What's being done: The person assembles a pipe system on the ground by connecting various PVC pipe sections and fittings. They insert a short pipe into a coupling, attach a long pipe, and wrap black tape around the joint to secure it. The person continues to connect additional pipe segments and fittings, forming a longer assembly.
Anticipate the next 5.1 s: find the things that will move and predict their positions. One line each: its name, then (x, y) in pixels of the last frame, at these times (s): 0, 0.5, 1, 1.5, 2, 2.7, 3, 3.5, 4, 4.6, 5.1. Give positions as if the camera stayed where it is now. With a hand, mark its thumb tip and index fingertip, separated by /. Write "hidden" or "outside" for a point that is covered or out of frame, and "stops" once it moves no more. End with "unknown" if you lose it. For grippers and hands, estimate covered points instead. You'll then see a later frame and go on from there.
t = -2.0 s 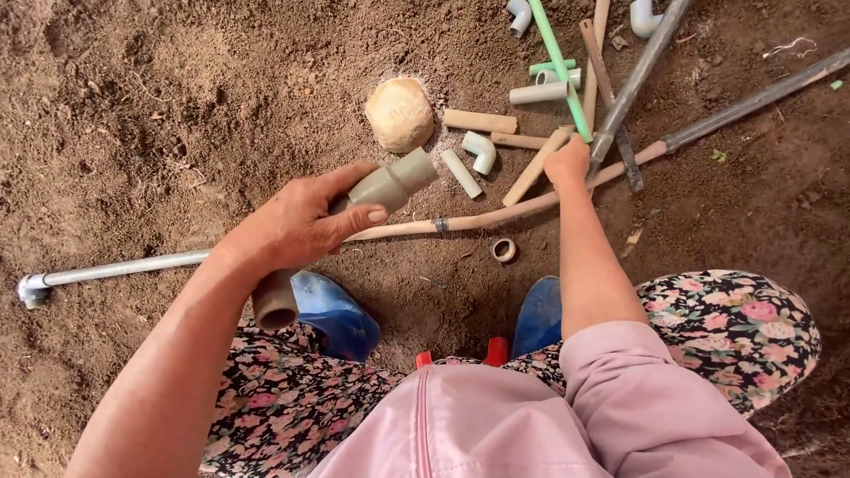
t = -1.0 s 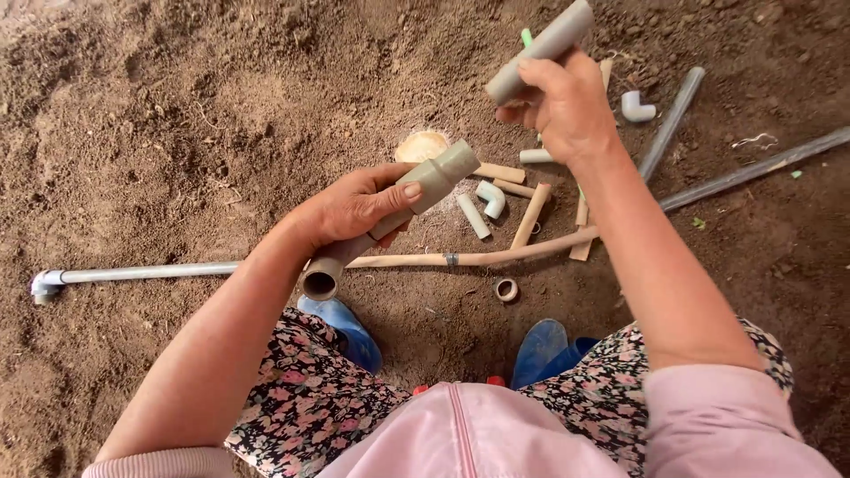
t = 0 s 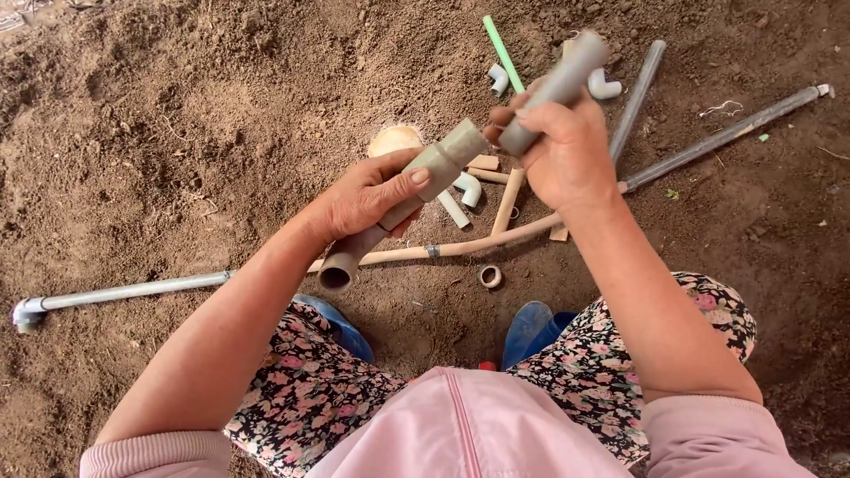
grey PVC coupling with elbow: (398, 202) (413, 213) (357, 142) (325, 146) (307, 145) (297, 144) (299, 146) (307, 157) (328, 174) (329, 169) (332, 168)
short grey PVC pipe: (554, 93) (513, 129) (496, 159) (541, 171) (539, 181) stops
short grey PVC pipe: (516, 139) (516, 139) (516, 139) (516, 139) (516, 139) (516, 139) (516, 139) (516, 139) (516, 139) (516, 139) (504, 156)
short tan pipe: (507, 203) (507, 203) (507, 203) (507, 203) (494, 186) (471, 164) stops
left hand: (428, 179)/(449, 166) (437, 184)/(458, 176) (367, 109)/(374, 102) (327, 119)/(331, 104) (308, 116)/(311, 91) (300, 128)/(302, 101) (304, 135)/(305, 101) (318, 143)/(315, 106) (344, 162)/(336, 121) (346, 162)/(339, 122) (351, 162)/(341, 125)
right hand: (512, 122)/(524, 89) (462, 153)/(463, 121) (469, 176)/(478, 162) (542, 149)/(563, 153) (501, 195)/(506, 186) (460, 161)/(465, 166) (468, 181)/(463, 180) (451, 201)/(452, 182) (448, 212)/(452, 207) (494, 154)/(487, 143) (503, 157)/(514, 160)

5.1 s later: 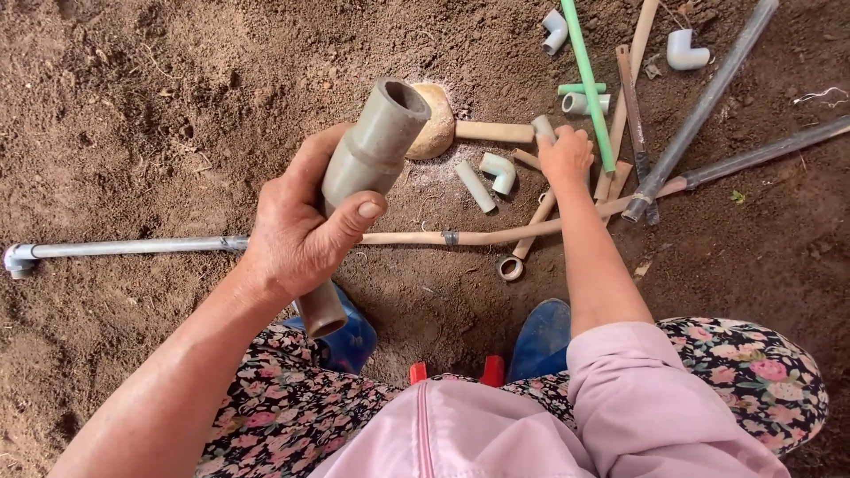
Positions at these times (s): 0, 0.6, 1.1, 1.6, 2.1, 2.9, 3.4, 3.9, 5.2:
grey PVC coupling with elbow: (348, 199) (357, 205) (355, 206) (364, 208) (377, 219) (415, 220) (426, 225) (412, 213) (390, 217)
short grey PVC pipe: (584, 170) (584, 170) (584, 170) (584, 170) (584, 170) (584, 170) (584, 170) (584, 170) (598, 145)
long thin green pipe: (587, 74) (577, 48) (522, 74) stops
medium-length beige pipe: (627, 90) (627, 90) (627, 90) (634, 94) outside outside outside (765, 94) (582, 145)
left hand: (375, 204)/(362, 131) (382, 206)/(370, 134) (382, 206)/(368, 131) (391, 204)/(378, 137) (421, 221)/(413, 152) (474, 237)/(464, 167) (480, 239)/(471, 171) (464, 230)/(449, 159) (430, 233)/(413, 163)
right hand: (545, 134)/(558, 138) (571, 133)/(577, 127) (584, 135)/(596, 128) (593, 160)/(612, 154) (588, 10)/(584, 39) (681, 88)/(661, 94) (569, 143)/(557, 146) (752, 58)/(753, 61) (590, 148)/(599, 147)

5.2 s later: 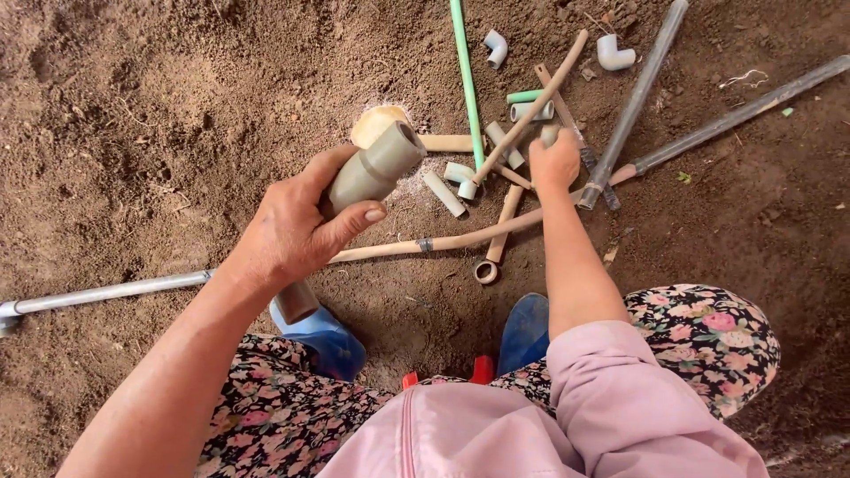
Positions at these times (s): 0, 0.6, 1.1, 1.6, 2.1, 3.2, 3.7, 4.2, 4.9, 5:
grey PVC coupling with elbow: (343, 206) (358, 185) (369, 189) (370, 194) (276, 133) (275, 149) (254, 181) (268, 192) (328, 137) (341, 136)
short grey PVC pipe: (549, 141) (545, 34) (503, 91) (506, 88) (528, 119) (503, 206) stops
long taped beige and grey pipe assembly: (425, 246) (425, 246) (425, 246) (425, 246) (425, 246) (425, 246) (425, 246) (433, 243) (456, 119) (436, 156)
left hand: (378, 214)/(361, 158) (390, 216)/(378, 156) (407, 222)/(394, 167) (404, 223)/(394, 171) (172, 122)/(267, 139) (193, 129)/(247, 131) (24, 206)/(102, 198) (216, 158)/(245, 161) (310, 152)/(313, 124) (326, 156)/(326, 135)
right hand: (540, 144)/(548, 142) (575, 42)/(581, 15) (536, 103)/(549, 75) (525, 112)/(539, 77) (530, 116)/(542, 97) (508, 83)/(504, 79) (524, 183)/(531, 177) (447, 251)/(448, 235) (460, 122)/(479, 102) (454, 103)/(469, 89)

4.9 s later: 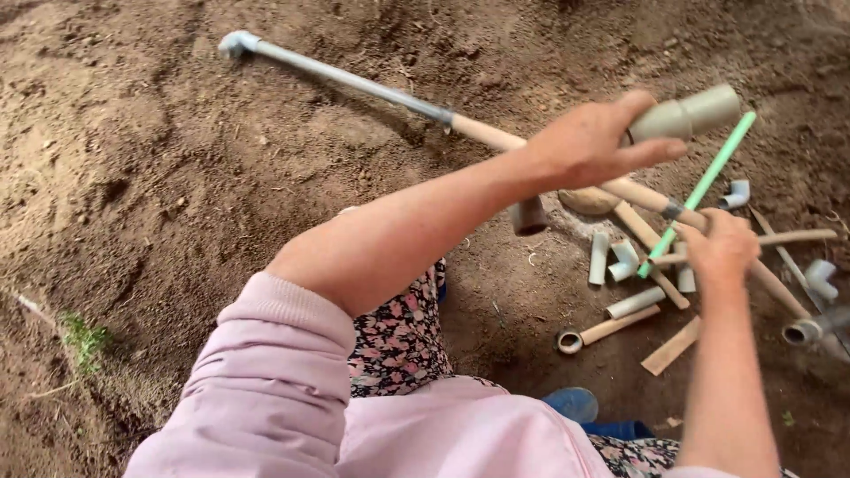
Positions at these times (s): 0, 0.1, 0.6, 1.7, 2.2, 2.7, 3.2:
grey PVC coupling with elbow: (618, 143) (626, 152) (640, 190) (525, 271) stops
long taped beige and grey pipe assembly: (675, 211) (642, 224) (622, 244) (610, 250) (642, 218) (607, 168) (628, 176)
left hand: (680, 152)/(665, 132) (684, 164)/(663, 146) (686, 200)/(669, 188) (603, 184)/(607, 144) (600, 234)/(641, 171) (584, 195)/(587, 197) (587, 175)/(596, 184)
right hand: (677, 216)/(701, 215) (707, 202)/(720, 202) (710, 189)/(646, 156) (619, 262)/(624, 257) (642, 237)/(660, 232) (756, 308)/(763, 299) (697, 281)/(728, 272)

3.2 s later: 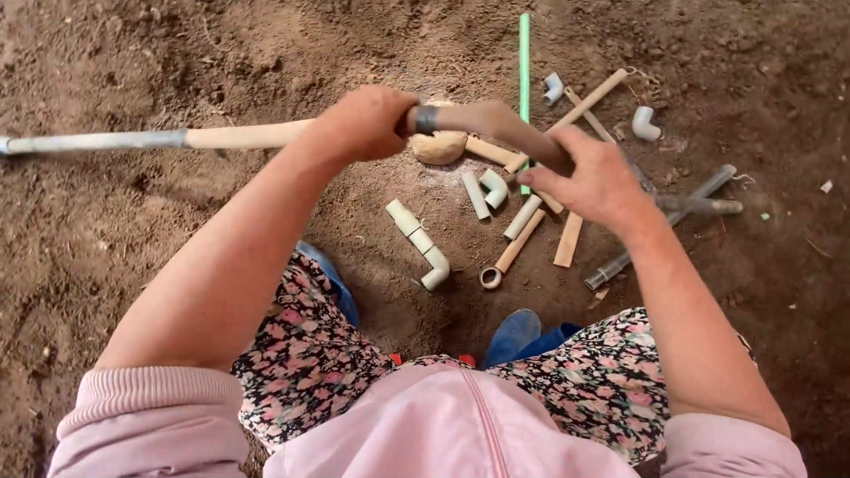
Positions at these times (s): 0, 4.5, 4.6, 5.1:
long taped beige and grey pipe assembly: (425, 119) (489, 109) (434, 132) (177, 183)
right hand: (519, 181)/(540, 161) (659, 125)/(662, 129) (598, 134)/(598, 135) (375, 201)/(382, 193)

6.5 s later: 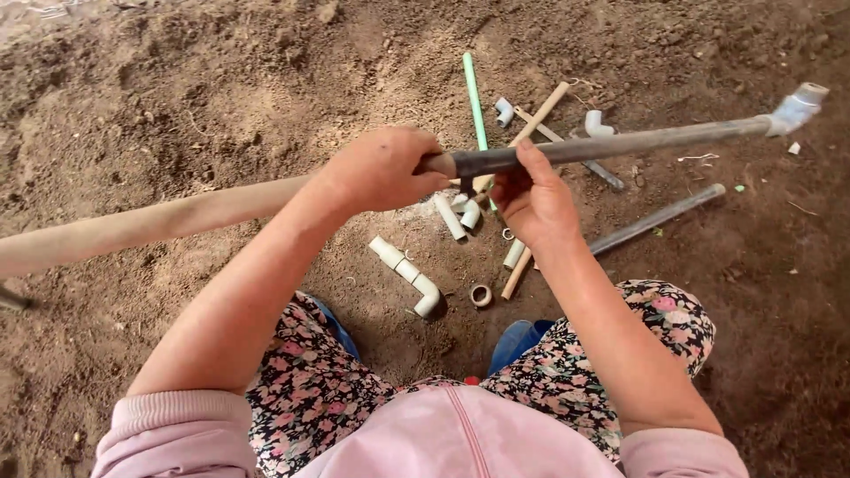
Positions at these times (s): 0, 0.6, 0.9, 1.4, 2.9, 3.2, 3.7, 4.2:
long taped beige and grey pipe assembly: (11, 256) outside (2, 243) (33, 230) (30, 347) (30, 351) (64, 325) (29, 354)
left hand: (444, 184)/(438, 168) (486, 226)/(482, 205) (457, 201)/(437, 173) (448, 193)/(428, 181) (474, 210)/(466, 220) (471, 215)/(468, 210) (444, 229)/(446, 218) (461, 264)/(454, 258)
right hand: (524, 139)/(515, 158) (538, 132)/(529, 150) (508, 153)/(501, 169) (443, 212)/(450, 202) (455, 199)/(460, 197) (447, 200)/(459, 200) (502, 189)/(496, 192) (442, 220)/(436, 203)

